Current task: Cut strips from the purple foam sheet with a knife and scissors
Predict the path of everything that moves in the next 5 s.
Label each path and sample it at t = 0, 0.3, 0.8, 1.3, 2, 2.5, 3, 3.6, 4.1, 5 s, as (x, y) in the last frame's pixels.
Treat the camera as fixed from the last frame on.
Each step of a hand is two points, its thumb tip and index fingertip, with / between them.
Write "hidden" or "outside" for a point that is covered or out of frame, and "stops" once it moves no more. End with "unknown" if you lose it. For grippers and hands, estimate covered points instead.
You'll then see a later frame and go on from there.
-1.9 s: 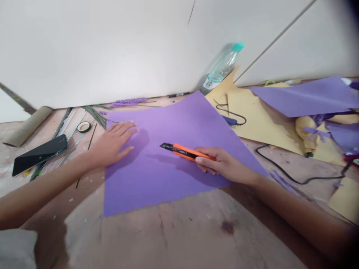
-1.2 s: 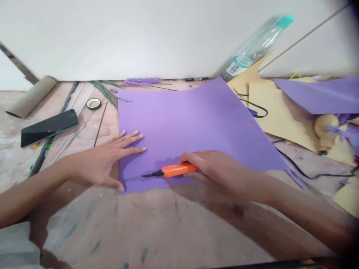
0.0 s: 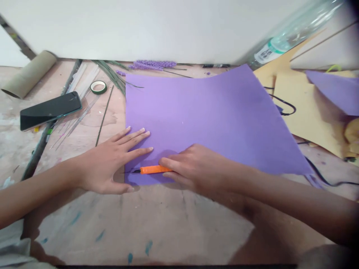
orange utility knife: (155, 170) (154, 170) (157, 169) (156, 170) (156, 172) (158, 172) (162, 171) (171, 171) (179, 162) (157, 169)
left hand: (134, 190)/(152, 150) (146, 185)/(155, 147) (141, 197)/(159, 152) (145, 191)/(159, 151) (148, 184)/(161, 151) (149, 184)/(162, 151) (148, 183)/(161, 151) (148, 182)/(160, 151) (143, 181)/(157, 152) (142, 184)/(155, 152)
right hand: (165, 174)/(167, 171) (165, 173)/(167, 170) (167, 172)/(169, 171) (168, 172)/(167, 169) (175, 171)/(172, 172) (175, 172)/(176, 173) (179, 173)/(181, 174) (186, 173)/(188, 173) (188, 167)/(195, 169) (166, 170)/(169, 171)

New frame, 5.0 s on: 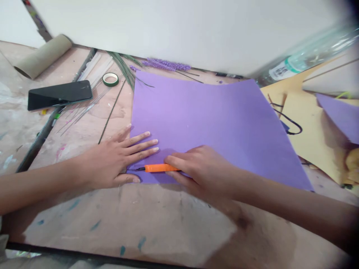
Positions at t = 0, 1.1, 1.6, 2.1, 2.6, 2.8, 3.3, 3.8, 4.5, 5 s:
orange utility knife: (159, 168) (165, 171) (166, 170) (173, 167) (164, 166) (163, 166) (161, 169) (165, 169) (161, 169) (159, 170)
left hand: (143, 180)/(159, 151) (144, 180)/(161, 153) (144, 180)/(160, 153) (143, 181)/(159, 153) (145, 181)/(159, 151) (144, 180)/(159, 152) (144, 180)/(159, 152) (144, 180)/(161, 153) (143, 180)/(161, 153) (148, 183)/(171, 152)
right hand: (169, 170)/(171, 171) (177, 173)/(183, 174) (181, 172)/(184, 172) (185, 166)/(193, 169) (172, 166)/(178, 172) (170, 168)/(175, 172) (170, 170)/(174, 173) (179, 169)/(184, 175) (170, 169)/(177, 174) (170, 171)/(176, 176)

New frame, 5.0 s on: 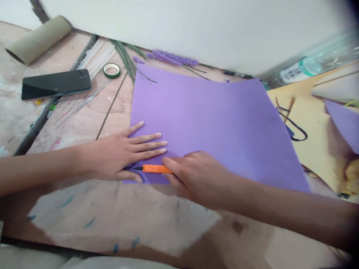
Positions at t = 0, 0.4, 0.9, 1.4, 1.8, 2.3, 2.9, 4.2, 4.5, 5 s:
orange utility knife: (158, 169) (157, 172) (158, 172) (160, 172) (163, 172) (169, 168) (159, 167) (177, 170) (168, 169) (168, 168)
right hand: (169, 171)/(175, 177) (174, 175)/(176, 180) (173, 172)/(177, 178) (176, 172)/(179, 178) (178, 172)/(182, 178) (183, 170)/(187, 174) (168, 168)/(175, 172) (185, 174)/(192, 177) (176, 174)/(183, 174) (173, 173)/(180, 173)

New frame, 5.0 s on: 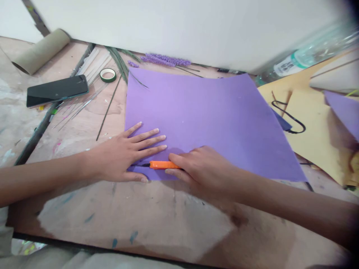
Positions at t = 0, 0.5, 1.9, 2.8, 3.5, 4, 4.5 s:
left hand: (150, 182)/(167, 149) (149, 184)/(167, 149) (141, 184)/(162, 149) (148, 183)/(172, 156) (146, 178)/(167, 149) (130, 165)/(150, 147) (124, 163)/(146, 145)
right hand: (170, 169)/(177, 169) (169, 170)/(178, 171) (163, 169)/(172, 168) (175, 169)/(171, 163) (177, 166)/(177, 165) (174, 166)/(180, 167) (174, 167)/(180, 169)

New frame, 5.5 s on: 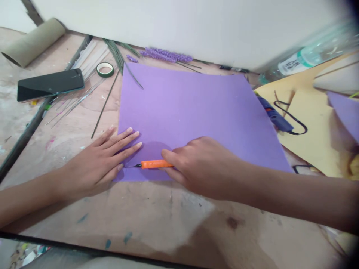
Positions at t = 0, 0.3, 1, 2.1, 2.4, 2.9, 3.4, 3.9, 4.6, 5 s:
orange utility knife: (156, 164) (154, 164) (152, 164) (156, 167) (156, 166) (157, 167) (164, 167) (180, 166) (188, 165) (175, 167)
large purple foam sheet: (192, 122) (187, 123) (184, 123) (190, 122) (192, 119) (190, 121) (190, 120) (192, 120) (194, 124) (187, 131)
left hand: (122, 163)/(145, 146) (119, 164)/(144, 146) (119, 169)/(143, 146) (121, 163)/(138, 142) (123, 161)/(135, 140) (124, 161)/(135, 141) (127, 162)/(135, 141) (126, 164)/(137, 142) (154, 175)/(163, 142) (136, 182)/(152, 149)
right hand: (169, 163)/(176, 166) (165, 165)/(173, 166) (159, 165)/(171, 167) (165, 166)/(172, 168) (166, 166)/(171, 168) (168, 164)/(176, 170) (179, 165)/(183, 171) (194, 167)/(199, 172) (198, 165)/(205, 167) (183, 167)/(191, 170)

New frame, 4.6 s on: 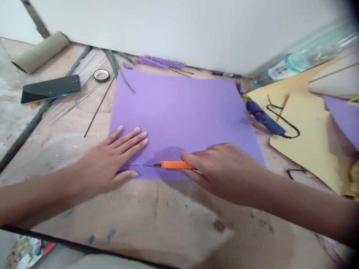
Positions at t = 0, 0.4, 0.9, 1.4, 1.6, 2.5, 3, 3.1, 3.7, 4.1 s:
orange utility knife: (176, 165) (163, 166) (159, 169) (159, 172) (162, 174) (190, 182) (213, 180) (220, 175) (188, 184) (186, 186)
large purple foam sheet: (179, 125) (172, 131) (169, 131) (171, 130) (171, 130) (178, 132) (178, 134) (173, 134) (168, 135) (167, 134)
left hand: (141, 174)/(150, 142) (124, 180)/(140, 148) (129, 178)/(139, 149) (135, 180)/(147, 148) (138, 178)/(152, 150) (138, 182)/(156, 159) (131, 181)/(152, 159) (125, 181)/(147, 160) (159, 192)/(175, 161) (158, 192)/(174, 162)
right hand: (184, 165)/(192, 167) (169, 167)/(177, 170) (166, 170)/(175, 174) (168, 175)/(175, 178) (172, 177)/(177, 179) (210, 187)/(209, 191) (219, 179)/(225, 184) (223, 178)/(232, 185) (196, 186)/(203, 192) (194, 188)/(202, 195)

